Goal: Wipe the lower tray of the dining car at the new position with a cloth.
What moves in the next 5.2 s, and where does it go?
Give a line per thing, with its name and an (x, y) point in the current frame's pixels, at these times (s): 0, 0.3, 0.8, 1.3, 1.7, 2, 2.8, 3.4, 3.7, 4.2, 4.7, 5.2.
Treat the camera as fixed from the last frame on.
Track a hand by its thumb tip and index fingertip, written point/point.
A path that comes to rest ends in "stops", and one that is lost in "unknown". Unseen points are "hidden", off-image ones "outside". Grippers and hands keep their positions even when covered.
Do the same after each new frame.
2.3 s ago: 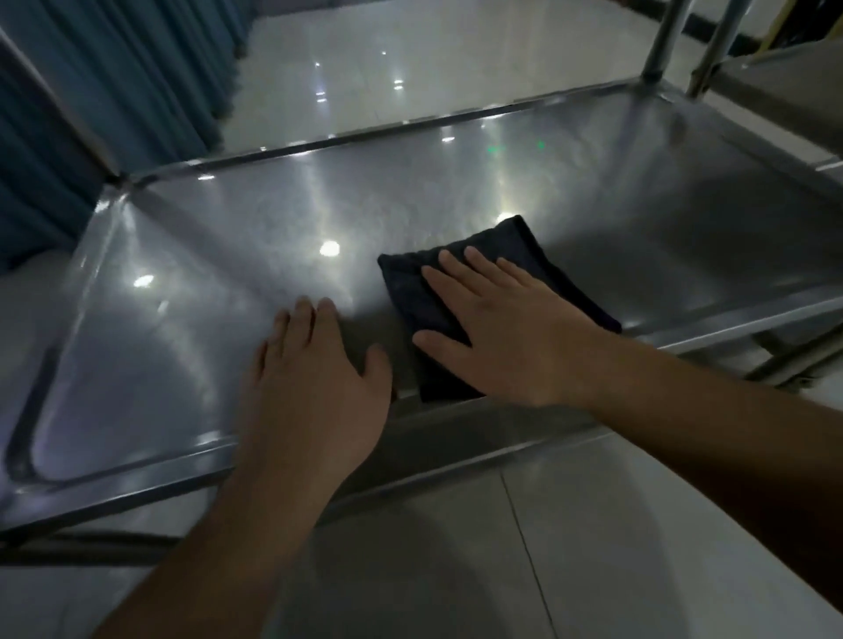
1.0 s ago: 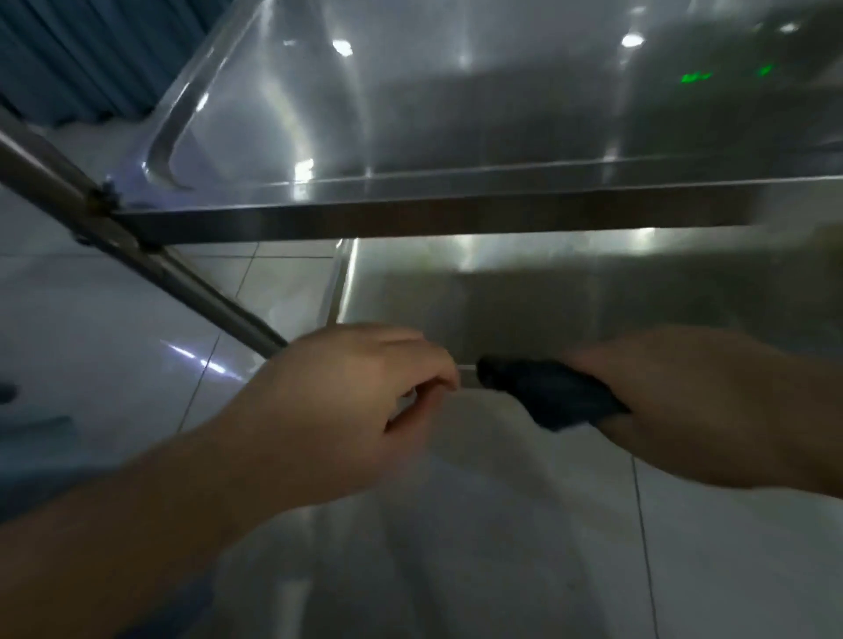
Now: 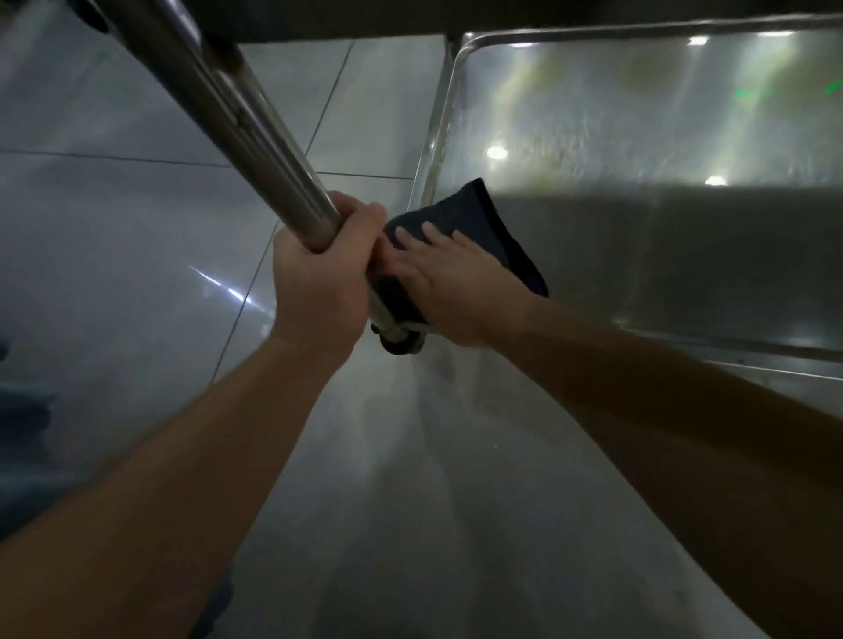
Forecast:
dark blue cleaning cloth: (458, 253) (572, 287) (453, 204) (493, 141) (459, 241) (468, 133) (512, 284) (708, 318) outside outside outside outside
left hand: (378, 217)/(369, 228) (375, 229)/(357, 241) (367, 234)/(353, 246) (368, 236)/(357, 241) (377, 234)/(358, 244) (367, 234)/(363, 244) (358, 233)/(362, 238) (517, 372)/(508, 383) (674, 326)/(664, 297) outside outside outside
right hand: (405, 296)/(381, 250) (533, 338)/(506, 291) (395, 219)/(405, 177) (436, 148)/(455, 121) (416, 276)/(410, 228) (414, 134)/(430, 105) (458, 327)/(453, 274) (649, 375)/(632, 304) (808, 399)/(780, 319) outside outside outside

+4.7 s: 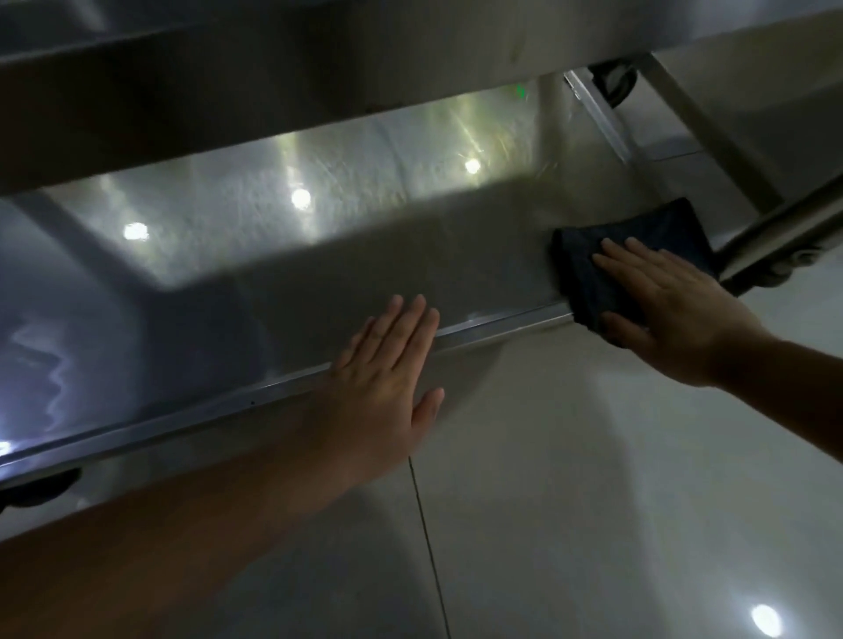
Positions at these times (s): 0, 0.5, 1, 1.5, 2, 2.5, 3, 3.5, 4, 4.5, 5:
dark blue cleaning cloth: (635, 264) (639, 195) (640, 253) (464, 193) (536, 197) (348, 232) (359, 226) (331, 224) (138, 280) (341, 310) (594, 255)
left hand: (435, 385)/(424, 313) (426, 394)/(417, 320) (423, 395)/(415, 320) (425, 402)/(415, 321) (328, 361)/(319, 302) (96, 355)/(60, 323) (63, 364)/(24, 335) (44, 369)/(25, 334) (26, 365)/(27, 334) (42, 365)/(33, 351) (175, 362)/(164, 315)
right hand: (603, 310)/(602, 252) (586, 192)/(599, 161) (588, 257)/(602, 216) (418, 202)/(423, 162) (487, 190)/(505, 157) (304, 251)/(306, 209) (302, 225)/(341, 190) (281, 228)/(307, 189) (75, 304)/(94, 254) (318, 353)/(304, 295) (538, 264)/(571, 226)

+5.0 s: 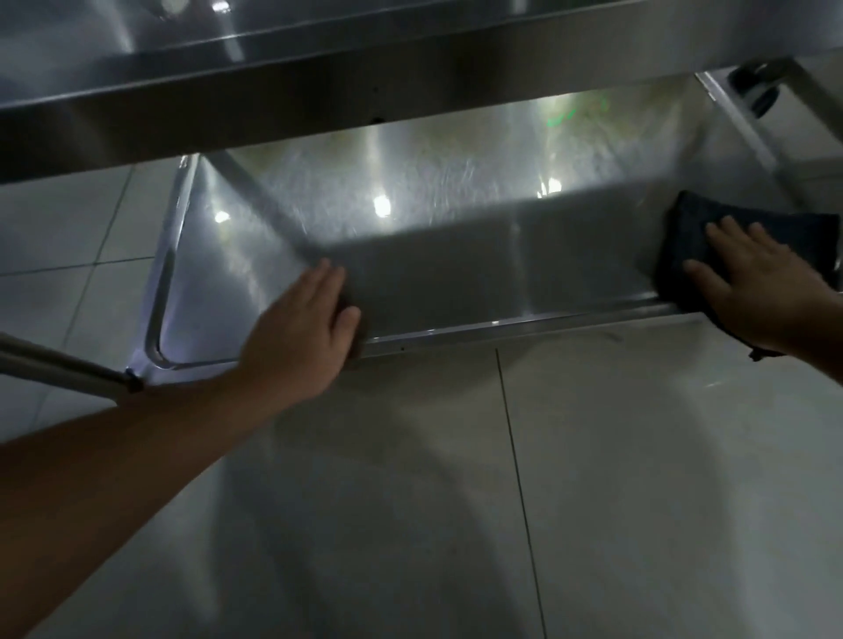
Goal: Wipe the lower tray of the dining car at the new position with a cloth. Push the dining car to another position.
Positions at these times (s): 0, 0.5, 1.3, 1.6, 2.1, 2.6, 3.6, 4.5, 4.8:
dark blue cleaning cloth: (742, 257) (568, 290) (560, 341) (557, 362) outside hidden hidden hidden hidden
left hand: (351, 304)/(336, 268) (465, 334)/(444, 282) (449, 343)/(437, 284) (419, 383)/(419, 329) outside/(244, 631) unknown
right hand: (685, 258)/(710, 231) (537, 346)/(523, 279) unknown

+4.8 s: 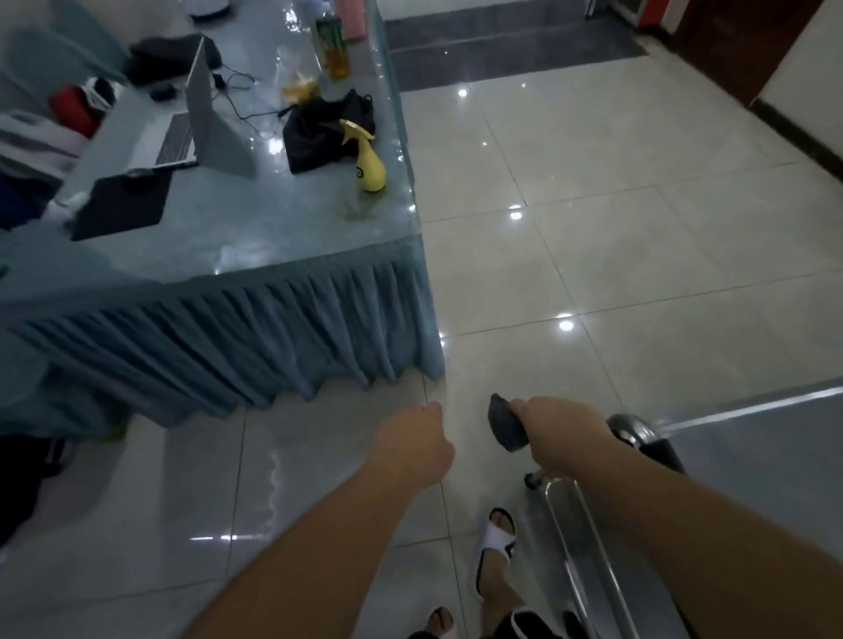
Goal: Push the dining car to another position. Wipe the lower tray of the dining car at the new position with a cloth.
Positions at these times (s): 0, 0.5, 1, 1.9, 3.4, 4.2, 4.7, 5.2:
dark blue cleaning cloth: (508, 423) (517, 274) (576, 209) (794, 191) outside (777, 345) (737, 397) (769, 429)
left hand: (439, 434)/(436, 411) (462, 271)/(458, 264) (526, 189)/(530, 183) (750, 152)/(755, 154) outside (803, 316)/(806, 332) (764, 376)/(769, 388) (754, 407)/(761, 419)
right hand: (538, 438)/(517, 411) (545, 281)/(526, 270) (592, 222)/(585, 212) (803, 200)/(800, 200) outside (762, 333)/(769, 350) (726, 388)/(733, 398) (754, 423)/(771, 433)

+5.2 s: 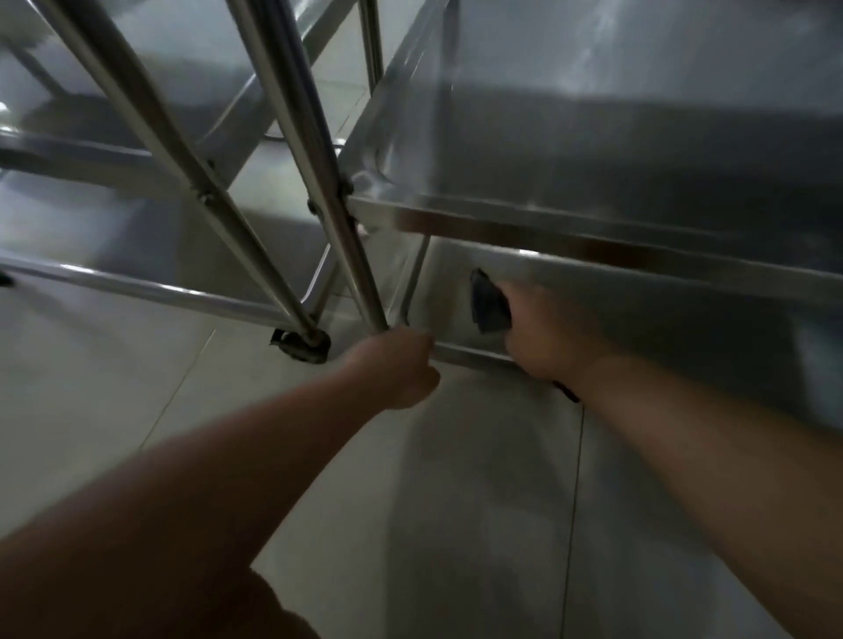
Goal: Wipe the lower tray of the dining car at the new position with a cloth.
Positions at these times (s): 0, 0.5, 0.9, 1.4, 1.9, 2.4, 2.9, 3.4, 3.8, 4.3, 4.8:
dark blue cleaning cloth: (491, 303) (428, 277) (442, 318) (551, 293) (504, 264) (457, 272) (452, 236) (436, 309) (503, 339) (636, 371) (805, 409)
left hand: (429, 369)/(427, 346) (378, 360)/(349, 343) (396, 289)/(392, 295) (389, 295)/(384, 304) (387, 298)/(382, 305) (389, 300)/(381, 311) (391, 299)/(379, 309) (390, 299)/(386, 306) (394, 329)/(368, 325) (512, 364)/(504, 347) (637, 408)/(625, 361)
right hand: (513, 327)/(493, 297) (434, 304)/(433, 271) (400, 315)/(399, 298) (510, 274)/(530, 258) (467, 263)/(473, 241) (419, 275)/(426, 253) (415, 232)/(421, 211) (397, 324)/(390, 292) (470, 374)/(459, 330) (604, 406)/(588, 358) (762, 440)/(749, 385)

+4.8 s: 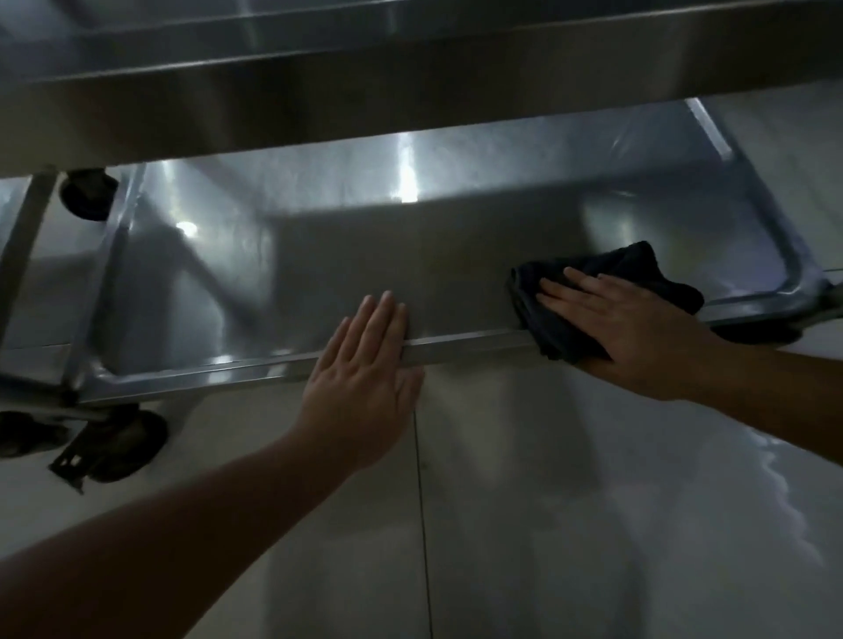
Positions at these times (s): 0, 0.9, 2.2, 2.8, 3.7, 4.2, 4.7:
dark blue cleaning cloth: (595, 298) (760, 287) (669, 237) (548, 237) (648, 249) (478, 258) (420, 196)
left hand: (416, 367)/(395, 311) (480, 374)/(464, 311) (450, 403)/(462, 313) (455, 401)/(464, 311) (467, 401)/(474, 309) (218, 311)/(194, 274) (189, 316)/(148, 281)
right hand: (565, 351)/(540, 290) (698, 287)/(711, 252) (627, 263)/(610, 222) (504, 268)/(487, 229) (589, 222)/(611, 195) (436, 291)/(424, 249) (358, 192)/(379, 161)

